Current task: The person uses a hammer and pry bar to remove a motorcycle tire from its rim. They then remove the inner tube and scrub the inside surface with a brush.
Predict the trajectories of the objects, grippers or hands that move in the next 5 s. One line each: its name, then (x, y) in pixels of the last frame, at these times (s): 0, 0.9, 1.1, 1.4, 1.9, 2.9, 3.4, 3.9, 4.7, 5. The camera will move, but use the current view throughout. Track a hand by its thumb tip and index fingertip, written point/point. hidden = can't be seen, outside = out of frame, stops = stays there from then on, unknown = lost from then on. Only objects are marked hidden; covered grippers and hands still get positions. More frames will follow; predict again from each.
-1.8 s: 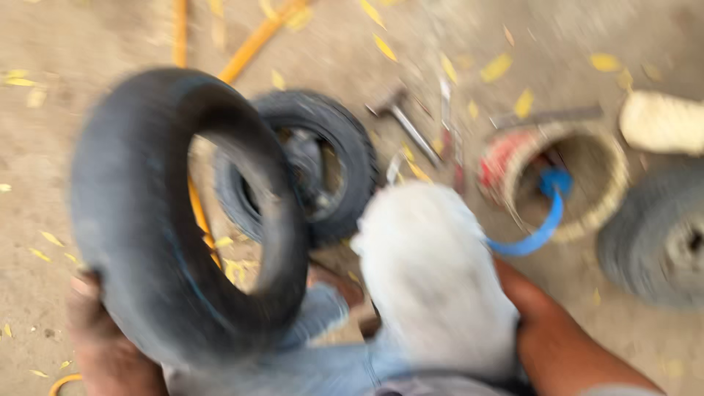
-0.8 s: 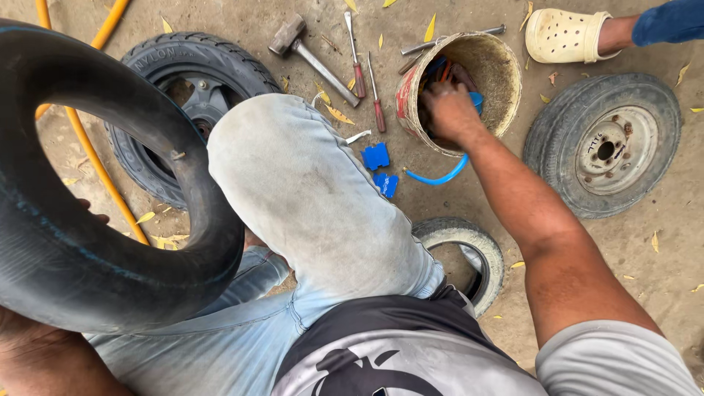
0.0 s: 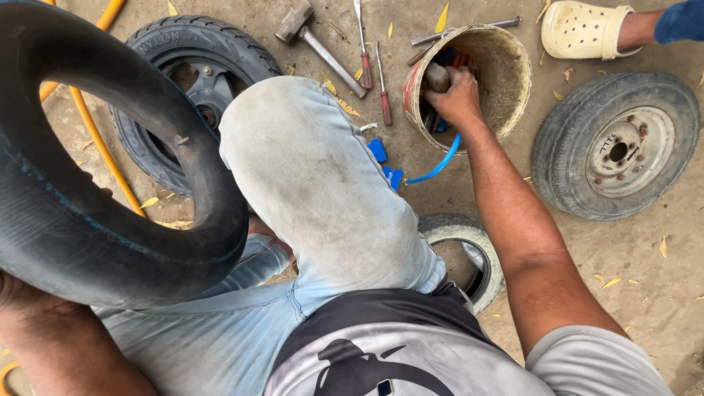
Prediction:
black rubber inner tube: (110, 160) (133, 150) (138, 146) (147, 171) (212, 185) (215, 210) stops
wooden block: (436, 77) (474, 38) (487, 24) outside outside outside outside outside outside outside
left hand: outside (82, 139)/outside (111, 121)/(24, 87) (183, 211)/(80, 117) (261, 209)/(126, 140) outside outside outside outside outside
right hand: (436, 85)/(455, 66) (427, 70)/(449, 61) (443, 43)/(484, 40) outside outside outside outside outside outside outside

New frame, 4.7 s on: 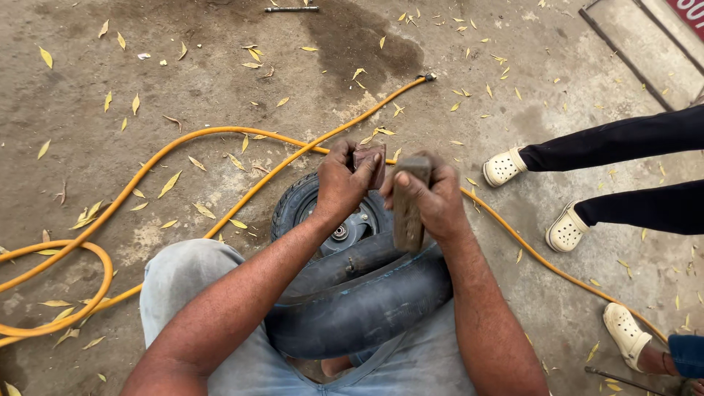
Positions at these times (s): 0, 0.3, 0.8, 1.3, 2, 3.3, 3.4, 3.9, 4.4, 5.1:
black rubber inner tube: (359, 297) (359, 297) (359, 297) (359, 297) (359, 297) (371, 263) (351, 254) (320, 229) stops
wooden block: (410, 202) (404, 190) (420, 186) (433, 183) (437, 169) (424, 190) (430, 191) (392, 272) (427, 232) (437, 224)
maroon sandpaper piece: (370, 165) (385, 154) (416, 175) (430, 172) (425, 170) (433, 167) (439, 169) (395, 254) (428, 219) (442, 209)
left hand: (379, 157)/(364, 154) (387, 164)/(388, 150) (408, 192)/(415, 157) (424, 208)/(424, 161) (423, 192)/(411, 169) (354, 312)/(399, 236) (345, 304)/(397, 229) (364, 255)/(390, 196) (366, 250)/(392, 197) (367, 247)/(397, 195)
right hand: (388, 173)/(392, 167) (397, 162)/(398, 157) (443, 145)/(432, 139) (459, 147)/(437, 141) (443, 153)/(452, 138) (453, 153)/(448, 167) (453, 159)/(449, 178) (405, 235)/(409, 223) (432, 215)/(436, 207) (440, 206)/(444, 201)

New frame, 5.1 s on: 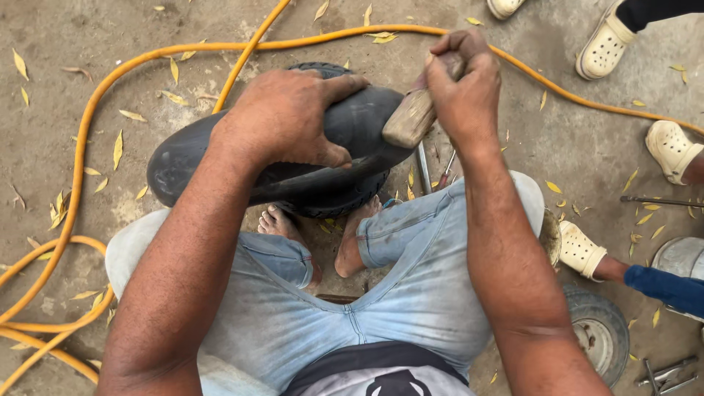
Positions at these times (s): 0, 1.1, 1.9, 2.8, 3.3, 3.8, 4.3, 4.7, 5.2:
wooden block: (424, 101) (409, 133) (383, 153) (397, 138) (399, 109) (387, 140) (382, 125) (417, 97) (361, 169)
maroon sandpaper piece: (427, 77) (408, 111) (377, 132) (393, 117) (399, 89) (385, 119) (384, 102) (422, 72) (359, 143)
left hand: (339, 162)/(360, 77) (336, 167)/(355, 79) (339, 157)/(357, 73) (336, 148)/(356, 64) (331, 146)/(351, 63) (330, 152)/(347, 64) (326, 147)/(340, 62) (326, 155)/(343, 68) (328, 145)/(339, 67)
right hand: (423, 74)/(427, 64) (405, 94)/(411, 82) (389, 104)/(393, 93) (404, 81)/(410, 72) (396, 79)/(404, 70) (392, 85)/(399, 74) (389, 80)/(397, 68) (411, 68)/(421, 59) (372, 107)/(381, 90)

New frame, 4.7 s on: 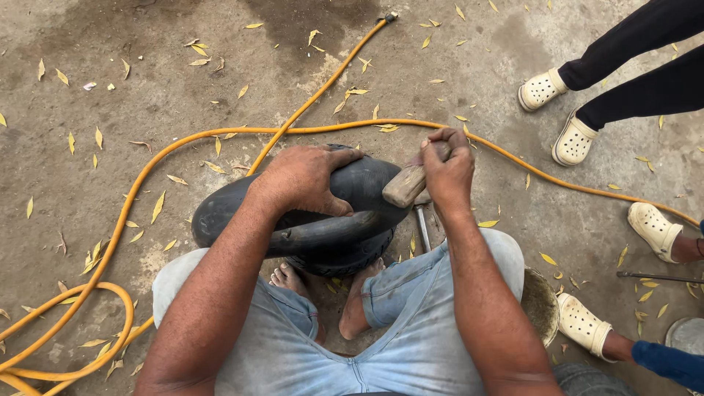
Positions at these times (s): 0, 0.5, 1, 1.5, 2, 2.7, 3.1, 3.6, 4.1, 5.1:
black rubber inner tube: (303, 207) (299, 207) (298, 205) (290, 202) (299, 204) (302, 203) (323, 200) (323, 186) (291, 207) (303, 213)
wooden block: (416, 176) (370, 230) (399, 193) (374, 229) (386, 198) (398, 191) (429, 186) (422, 215) (412, 182) (386, 213)
maroon sandpaper piece: (419, 158) (369, 210) (403, 174) (378, 202) (390, 179) (401, 171) (429, 166) (410, 191) (413, 164) (390, 192)
left hand: (342, 217)/(359, 153) (344, 210)/(356, 152) (347, 221)/(360, 157) (344, 218)/(358, 153) (342, 221)/(355, 158) (350, 221)/(360, 164) (368, 214)/(382, 181) (382, 202)/(387, 173) (351, 218)/(348, 172) (345, 234)/(364, 168)
right hand: (411, 155)/(418, 149) (380, 182)/(387, 170) (396, 169)/(404, 159) (378, 191)/(387, 175) (391, 169)/(399, 157) (397, 162)/(403, 152) (413, 169)/(421, 161) (400, 179)/(402, 171) (412, 154)/(414, 146) (397, 179)/(404, 169)

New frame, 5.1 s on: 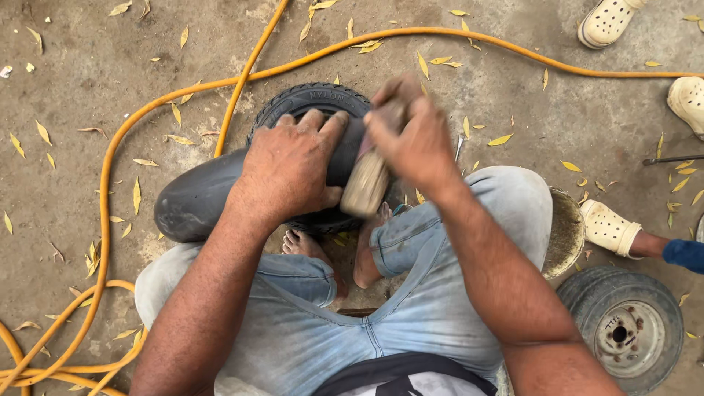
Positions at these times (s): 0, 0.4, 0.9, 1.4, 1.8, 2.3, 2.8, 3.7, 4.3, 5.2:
wooden block: (374, 161) (393, 131) (369, 189) (369, 154) (396, 125) (369, 199) (379, 143) (382, 191) (410, 125) (376, 186)
maroon sandpaper piece: (374, 134) (395, 108) (368, 160) (370, 128) (398, 102) (366, 173) (379, 121) (375, 166) (411, 100) (369, 163)
left hand: (329, 195)/(336, 109) (332, 198)/(341, 113) (341, 198)/(345, 112) (331, 186)/(336, 104) (330, 189)/(337, 108) (338, 189)/(340, 110) (336, 196)/(336, 110) (341, 197)/(341, 127) (346, 199)/(350, 125) (338, 189)/(333, 122)
right hand: (379, 116)/(387, 100) (387, 103)/(398, 90) (366, 126)/(376, 112) (373, 110)/(382, 100) (389, 97)/(401, 87) (368, 140)/(376, 128) (387, 101)/(395, 90) (379, 129)/(385, 121) (408, 88)/(411, 88) (385, 120)/(393, 115)

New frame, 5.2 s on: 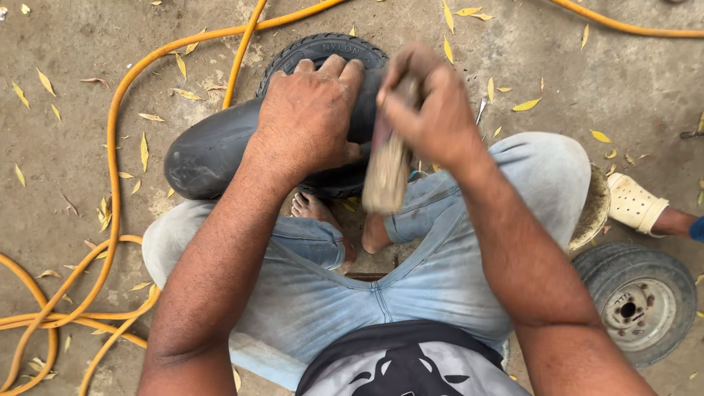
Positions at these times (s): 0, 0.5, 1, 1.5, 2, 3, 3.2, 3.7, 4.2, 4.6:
wooden block: (392, 148) (437, 81) (387, 156) (437, 69) (385, 166) (377, 171) (420, 76) (384, 162) (417, 75) (424, 82)
maroon sandpaper piece: (386, 123) (439, 53) (385, 125) (445, 37) (386, 132) (374, 136) (434, 44) (384, 129) (426, 44) (436, 47)
left hand: (351, 151)/(349, 75) (354, 149)/(360, 61) (354, 148)/(358, 66) (358, 147)/(360, 64) (360, 144)/(359, 79) (361, 147)/(359, 81) (360, 141)/(350, 70) (366, 135)/(363, 83) (360, 140)/(357, 63) (361, 145)/(359, 71)
right hand: (406, 75)/(415, 69) (439, 33)/(446, 28) (398, 69)/(397, 62) (434, 34)/(443, 31) (385, 102)/(395, 93) (383, 83)/(393, 73) (419, 45)/(429, 42) (386, 83)/(396, 75) (420, 40)/(426, 37) (422, 41)/(430, 37)

